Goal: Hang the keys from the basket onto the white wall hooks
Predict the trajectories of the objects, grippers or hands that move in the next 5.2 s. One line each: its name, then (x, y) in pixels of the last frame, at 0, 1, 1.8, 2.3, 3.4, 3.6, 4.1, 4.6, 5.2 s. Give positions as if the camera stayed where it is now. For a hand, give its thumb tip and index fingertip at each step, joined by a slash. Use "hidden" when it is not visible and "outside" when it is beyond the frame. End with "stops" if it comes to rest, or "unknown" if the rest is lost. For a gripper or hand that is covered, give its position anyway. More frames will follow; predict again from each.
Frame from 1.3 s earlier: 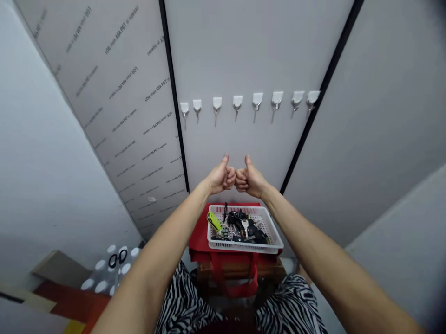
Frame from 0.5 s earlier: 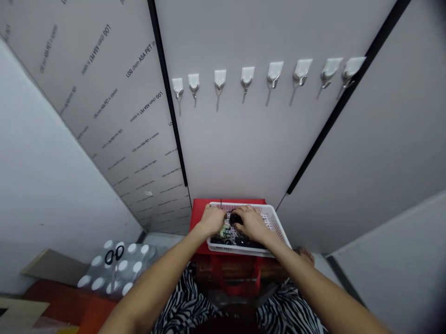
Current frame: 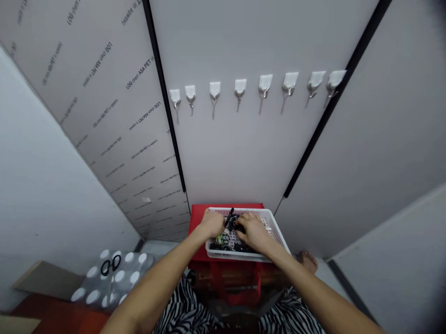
green charm keychain with black strap: (224, 233) (225, 208) (220, 209) (207, 191) (181, 154) stops
black key fob with leather strap: (237, 226) (237, 226) (237, 226) (237, 226) (237, 226) (237, 226) (237, 223) (237, 224) (236, 208)
left hand: (224, 227)/(223, 229) (222, 200)/(224, 201) (227, 196)/(229, 194) (212, 176)/(210, 174) (175, 131)/(173, 127) (188, 169)/(188, 163) (232, 228)/(234, 219) (230, 227)/(236, 216) (238, 216)/(242, 214)
right hand: (238, 232)/(236, 228) (247, 207)/(245, 211) (228, 193)/(225, 194) (204, 162)/(206, 161) (184, 123)/(182, 126) (208, 166)/(206, 168) (242, 229)/(241, 223) (246, 229)/(245, 229) (235, 201)/(238, 200)

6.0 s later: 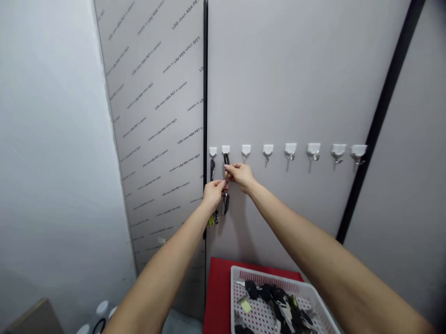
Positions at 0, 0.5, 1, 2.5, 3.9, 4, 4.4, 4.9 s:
keys on silver clip: hidden (257, 289) (267, 294) (259, 280) (244, 177) (244, 180) stops
left hand: (226, 183)/(229, 185) (225, 208)/(226, 201) (257, 296)/(259, 289) (255, 267)/(254, 270) (247, 167)/(247, 169) (246, 174)/(246, 173) (249, 237)/(252, 231) (276, 321)/(275, 308)
right hand: (224, 167)/(228, 170) (234, 180)/(236, 184) (276, 296)/(274, 294) (271, 287)/(266, 285) (247, 158)/(246, 158) (248, 162)/(247, 161) (270, 240)/(265, 236) (295, 315)/(286, 302)

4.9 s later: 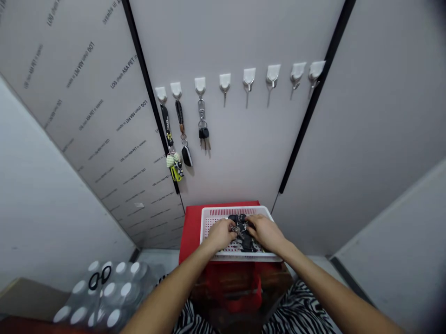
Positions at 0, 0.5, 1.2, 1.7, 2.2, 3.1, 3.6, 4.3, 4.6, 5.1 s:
small bunch of slim black keys: (239, 223) (233, 221) (224, 211) (220, 201) (227, 193) (224, 113) stops
brass key bunch on large ring: (266, 246) (266, 246) (266, 246) (266, 246) (266, 246) (266, 246) (266, 246) (263, 239) (256, 231) (250, 215)
left hand: (234, 235)/(235, 227) (224, 230)/(228, 224) (220, 208)/(222, 210) (217, 197)/(218, 198) (212, 190)/(215, 187) (218, 116)/(218, 107) (240, 234)/(241, 225) (221, 229)/(225, 230) (228, 229)/(231, 227) (251, 212)/(257, 208)
right hand: (248, 228)/(243, 222) (240, 221)/(234, 217) (234, 215)/(225, 208) (224, 204)/(219, 201) (229, 184)/(229, 189) (229, 97)/(226, 101) (256, 223)/(250, 222) (269, 248)/(266, 243) (263, 239)/(260, 240) (253, 201)/(256, 205)

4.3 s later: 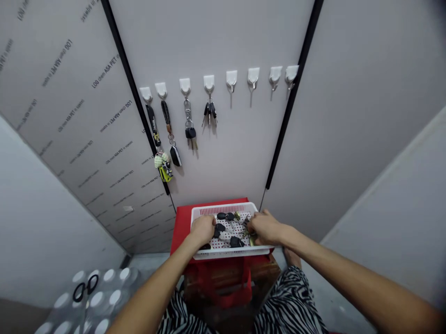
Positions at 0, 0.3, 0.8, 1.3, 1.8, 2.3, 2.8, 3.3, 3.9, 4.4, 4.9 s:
brass key bunch on large ring: (250, 232) (244, 225) (237, 210) (232, 130) (232, 116) (231, 121) stops
bunch of black-headed keys: (236, 242) (236, 242) (236, 242) (236, 242) (236, 242) (236, 242) (236, 242) (240, 242) (237, 215) (224, 204) (230, 188)
left hand: (211, 226)/(216, 226) (218, 225)/(221, 224) (238, 207)/(244, 203) (228, 126)/(227, 114) (229, 115)/(228, 98) (217, 213)/(220, 205) (214, 225)/(219, 221) (210, 220)/(217, 216) (235, 216)/(239, 213) (224, 199)/(225, 201) (230, 184)/(231, 184)
right hand: (257, 240)/(254, 237) (251, 232)/(249, 233) (239, 196)/(242, 200) (236, 103)/(238, 106) (235, 89)/(236, 89) (232, 205)/(228, 204) (229, 223)/(226, 223) (238, 240)/(240, 241) (232, 198)/(236, 203) (235, 196)/(235, 205) (236, 186)/(234, 187)

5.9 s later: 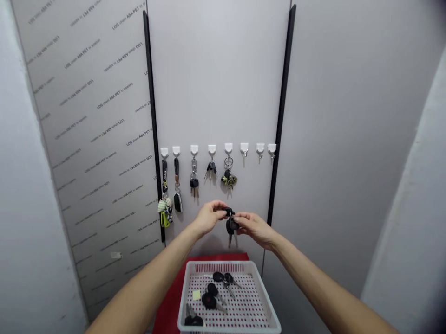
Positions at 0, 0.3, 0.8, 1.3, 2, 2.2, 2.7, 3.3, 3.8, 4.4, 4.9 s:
bunch of black-headed keys: (231, 225) (238, 206) (248, 163) (246, 164) (244, 169) stops
pair of black-headed keys on ring: (224, 278) (224, 278) (224, 278) (224, 278) (224, 278) (224, 278) (221, 278) (227, 259) (239, 225) (260, 164) (259, 169)
left hand: (227, 214)/(229, 211) (230, 208)/(231, 204) (242, 174)/(244, 163) (243, 171)/(244, 163) (207, 265)/(211, 257) (210, 285)/(214, 276) (212, 285)/(217, 277) (223, 252)/(226, 251) (238, 214)/(240, 212) (261, 182)/(262, 172) (226, 220)/(229, 212)
right hand: (235, 218)/(233, 221) (241, 199)/(242, 202) (248, 156)/(253, 158) (245, 156)/(250, 156) (236, 260)/(234, 260) (233, 280)/(226, 278) (230, 279)/(228, 279) (233, 251)/(231, 253) (243, 216)/(243, 221) (263, 157)/(265, 160) (265, 179)/(264, 175)

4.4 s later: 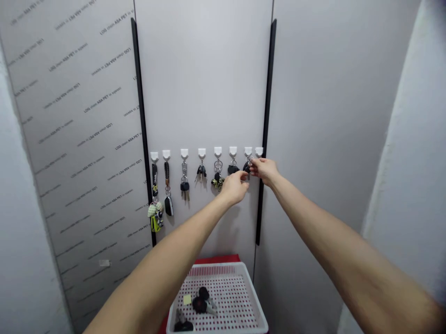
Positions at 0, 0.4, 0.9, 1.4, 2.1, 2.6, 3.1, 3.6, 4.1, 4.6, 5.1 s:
bunch of round black-headed keys: (202, 301) (202, 301) (198, 298) (195, 295) (235, 222) (264, 167) (263, 172) (258, 172) stops
left hand: (247, 184)/(248, 175) (215, 223)/(218, 215) (191, 293)/(197, 290) (192, 285)/(199, 282) (232, 212)/(234, 211) (259, 176)/(263, 167) (246, 195)/(248, 186) (193, 224)/(194, 208) (184, 190)/(176, 161) (160, 187)/(147, 176) (157, 182)/(157, 179)
right hand: (250, 160)/(251, 163) (253, 181)/(252, 178) (202, 290)/(196, 286) (205, 286)/(201, 291) (238, 215)/(238, 217) (266, 160)/(265, 162) (267, 168)/(265, 168) (210, 232)/(206, 218) (187, 186)/(200, 157) (181, 186)/(186, 180) (182, 172)/(183, 175)

